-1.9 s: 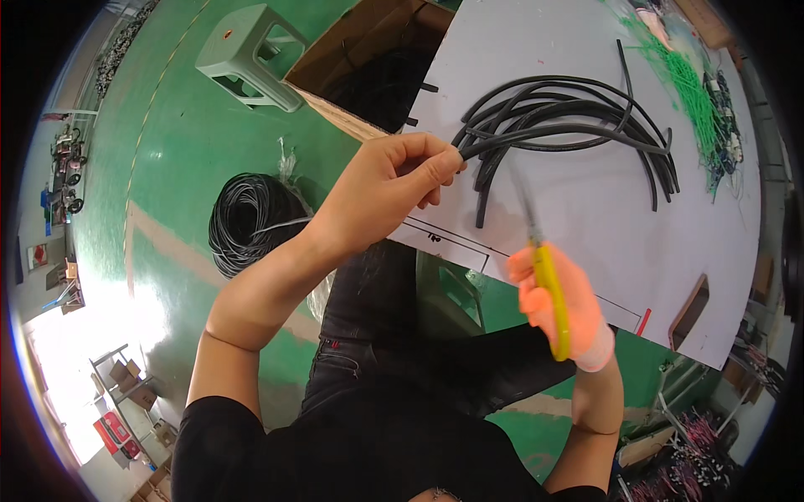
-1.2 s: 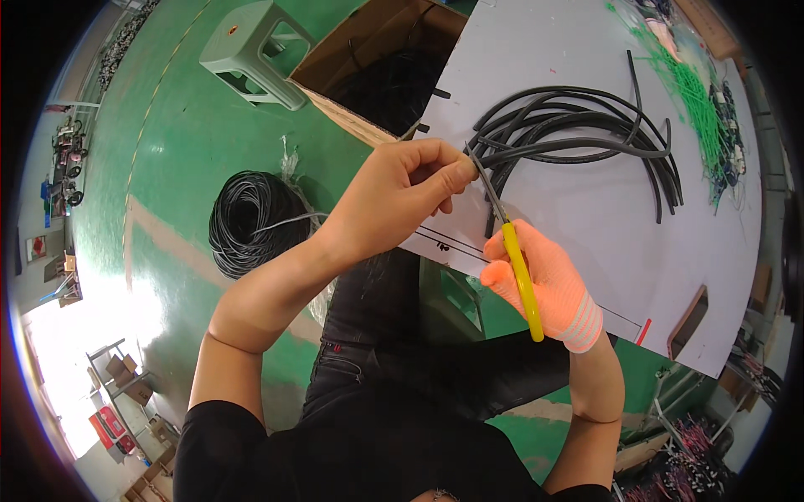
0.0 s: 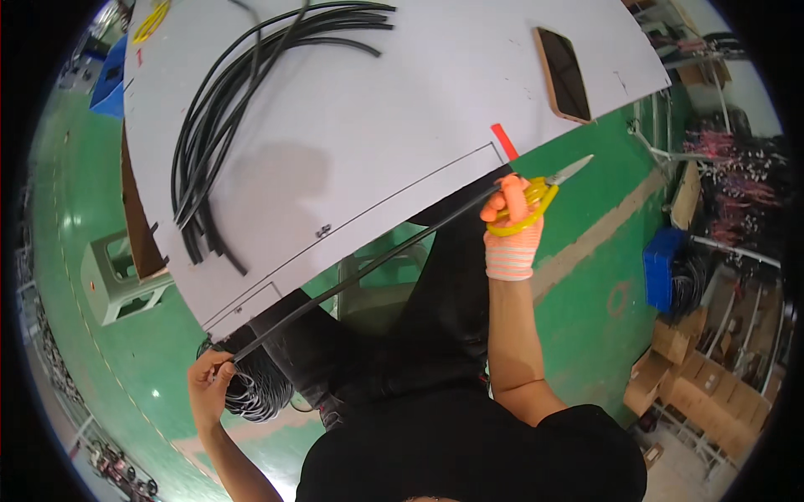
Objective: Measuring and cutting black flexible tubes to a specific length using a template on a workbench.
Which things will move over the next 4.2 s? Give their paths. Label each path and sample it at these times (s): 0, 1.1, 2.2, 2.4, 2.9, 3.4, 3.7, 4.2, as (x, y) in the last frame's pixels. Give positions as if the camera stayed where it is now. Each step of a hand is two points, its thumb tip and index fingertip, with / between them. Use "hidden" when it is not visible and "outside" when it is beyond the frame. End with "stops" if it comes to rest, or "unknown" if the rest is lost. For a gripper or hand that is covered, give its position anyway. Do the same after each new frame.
yellow-handled scissors: (535, 195) (528, 181) (532, 175) (539, 174) (575, 135) (250, 267) (220, 276) (219, 272)
black flexible tube: (364, 270) (370, 250) (325, 274) (328, 272) (292, 259) (162, 174) (155, 180) (159, 181)
left hand: (231, 367)/(230, 362) (219, 364)/(219, 362) (226, 351)/(222, 346) (224, 350)/(223, 341) (211, 348)/(212, 343) (173, 277)/(188, 277) stops
right hand: (510, 179)/(510, 183) (496, 173)/(494, 181) (519, 154)/(521, 166) (528, 154)/(524, 162) (549, 104)/(544, 117) (255, 310)/(275, 273) (217, 322)/(255, 290) (219, 307)/(249, 289)

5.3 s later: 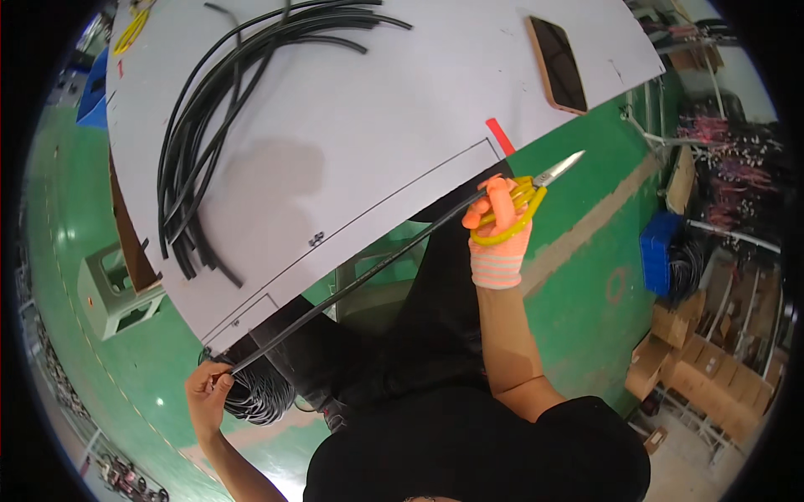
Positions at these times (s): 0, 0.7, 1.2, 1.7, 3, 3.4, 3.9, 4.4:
yellow-handled scissors: (525, 192) (520, 180) (525, 180) (532, 182) (264, 209) (225, 273) (231, 250) (316, 251)
black flexible tube: (362, 279) (378, 249) (384, 246) (333, 282) (158, 195) (150, 179) (148, 186) hidden
left hand: (228, 378)/(227, 373) (212, 375)/(210, 375) (214, 371)/(212, 372) (228, 366)/(225, 361) (170, 285)/(187, 284) (162, 278)/(181, 278) (169, 287)/(186, 283) (240, 340)/(234, 314)
right hand: (499, 184)/(493, 189) (491, 173)/(485, 177) (497, 172)/(490, 175) (518, 158)/(517, 167) (272, 243)/(282, 206) (234, 330)/(258, 287) (242, 296)/(264, 281) (271, 287)/(270, 275)

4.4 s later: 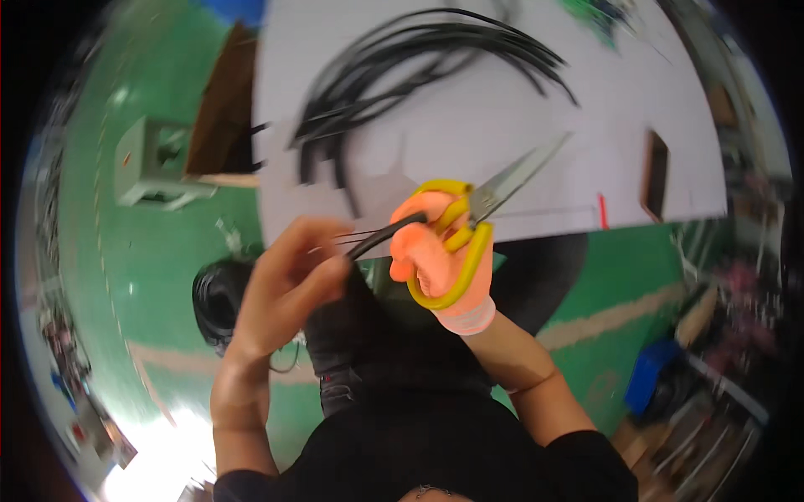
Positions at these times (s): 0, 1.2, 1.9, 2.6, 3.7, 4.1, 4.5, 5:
yellow-handled scissors: (472, 221) (600, 246) (609, 249) (612, 246) (328, 215) (332, 209) (370, 180) (563, 232)
black flexible tube: (383, 233) (464, 247) (418, 253) (408, 252) (319, 72) (319, 70) hidden hidden
black flexible tube: hidden hidden hidden hidden hidden hidden (278, 209) (400, 249)
left hand: (332, 266)/(335, 238) (260, 299)/(254, 296) (275, 286)/(273, 281) (270, 283)/(269, 275) (269, 191)/(280, 205) (268, 187)/(280, 203) (268, 220)/(288, 209) (291, 294)/(294, 286)
right hand: (414, 230)/(409, 220) (582, 228)/(575, 235) (601, 225)/(599, 244) (614, 222)/(608, 231) (317, 256)/(348, 247) (321, 252)/(350, 240) (331, 225)/(335, 222) (514, 221)/(499, 224)

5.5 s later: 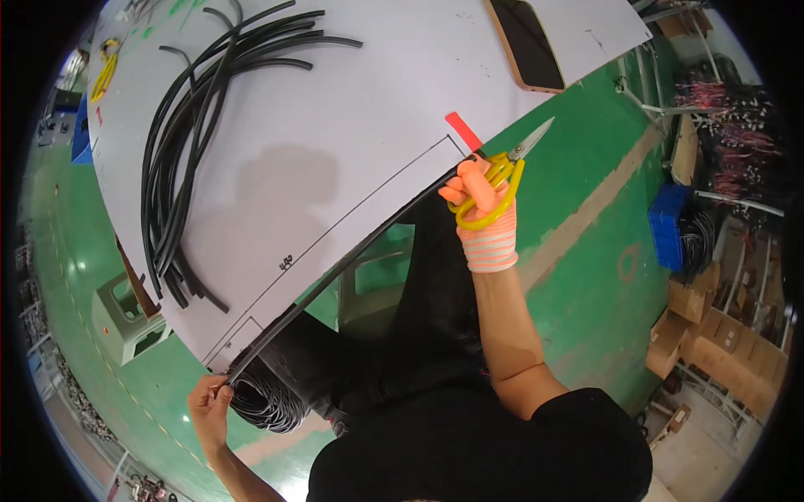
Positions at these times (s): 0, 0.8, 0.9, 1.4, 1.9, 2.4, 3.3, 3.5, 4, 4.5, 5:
yellow-handled scissors: (505, 169) (496, 164) (506, 174) (514, 160) (524, 155) (257, 71) (196, 317) (202, 311) (211, 305) (492, 191) (502, 169)
black flexible tube: (345, 264) (335, 266) (316, 289) (305, 296) (315, 289) (129, 256) (121, 240) (120, 238) (135, 281) hidden hidden
black flexible tube: hidden hidden hidden hidden hidden hidden hidden hidden (201, 348) (311, 291) (344, 261)
left hand: (229, 389)/(226, 384) (224, 393)/(222, 392) (225, 394)/(225, 394) (229, 381)/(226, 373) (227, 378)/(224, 371) (170, 342)/(183, 336) (161, 323)/(177, 317) (160, 322)/(177, 317) (186, 369)/(187, 338) (229, 389)/(225, 381) (224, 384)/(221, 382)
right hand: (467, 171)/(469, 168) (469, 166)/(463, 165) (483, 168)/(471, 173) (501, 141)/(499, 147) (511, 136)/(508, 134) (255, 99)/(263, 102) (203, 359)/(233, 324) (215, 350)/(234, 325) (208, 347)/(204, 324) (453, 183)/(442, 184) (466, 163)/(463, 173)

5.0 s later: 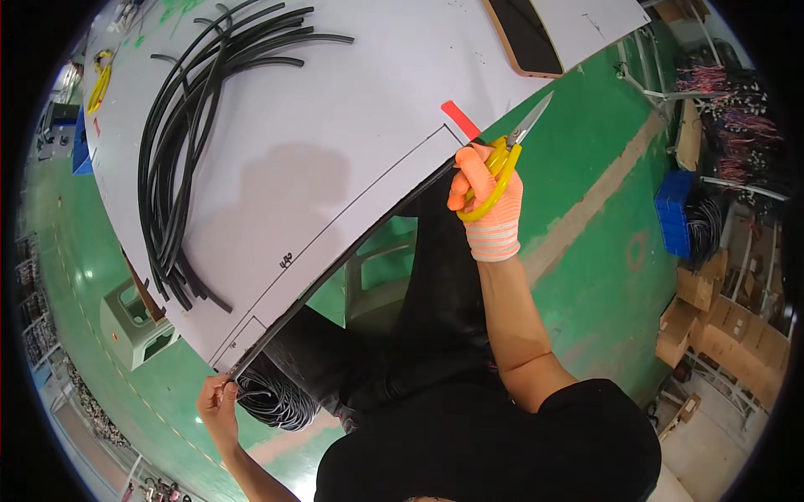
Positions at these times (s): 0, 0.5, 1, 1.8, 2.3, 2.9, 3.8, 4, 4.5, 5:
yellow-handled scissors: (502, 157) (503, 154) (503, 150) (518, 147) (546, 10) (203, 300) (196, 310) (189, 274) (227, 68) (278, 306)
black flexible tube: (345, 257) (349, 252) (352, 252) (336, 265) (295, 196) (160, 209) (155, 202) (155, 198) (211, 149) hidden
black flexible tube: hidden hidden hidden hidden hidden hidden hidden hidden (195, 365) (253, 340)
left hand: (232, 385)/(229, 383) (230, 385)/(229, 386) (231, 390)/(229, 391) (234, 379)/(233, 372) (204, 373)/(212, 368) (163, 332)/(177, 327) (159, 328)/(174, 325) (160, 326)/(171, 319) (197, 382)/(182, 358) (250, 360)/(237, 327)
right hand: (465, 152)/(463, 163) (464, 152)/(463, 163) (463, 150)/(462, 163) (495, 119)/(502, 137) (503, 1)/outside (213, 345)/(238, 310) (208, 342)/(227, 321) (204, 300)/(218, 288) (231, 91)/(238, 80) (258, 350)/(254, 329)

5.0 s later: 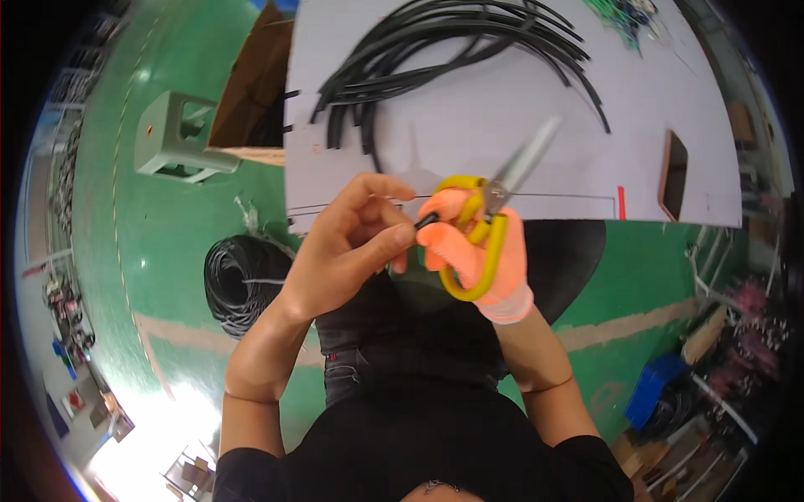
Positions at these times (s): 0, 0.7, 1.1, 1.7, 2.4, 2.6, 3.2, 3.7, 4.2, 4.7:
yellow-handled scissors: (487, 213) (619, 245) (617, 243) (618, 245) (617, 244) (623, 242) (638, 247) (501, 147) (379, 160) (384, 159)
black flexible tube: (426, 221) (482, 234) (481, 230) (487, 231) (432, 229) (434, 228) (437, 224) (386, 46) (395, 41) (398, 42)
left hand: (411, 234)/(412, 200) (265, 260)/(259, 256) (265, 256)/(258, 258) (269, 256)/(261, 255) (287, 251)/(286, 241) (290, 247)/(290, 239) (289, 244)/(290, 237) (316, 137)/(325, 147) stops
right hand: (427, 231)/(428, 214) (604, 229)/(599, 230) (603, 227)/(594, 228) (606, 228)/(596, 231) (618, 220)/(613, 231) (623, 220)/(616, 230) (642, 227)/(639, 225) (514, 150)/(486, 151) (370, 201)/(390, 195) (372, 193)/(396, 197)

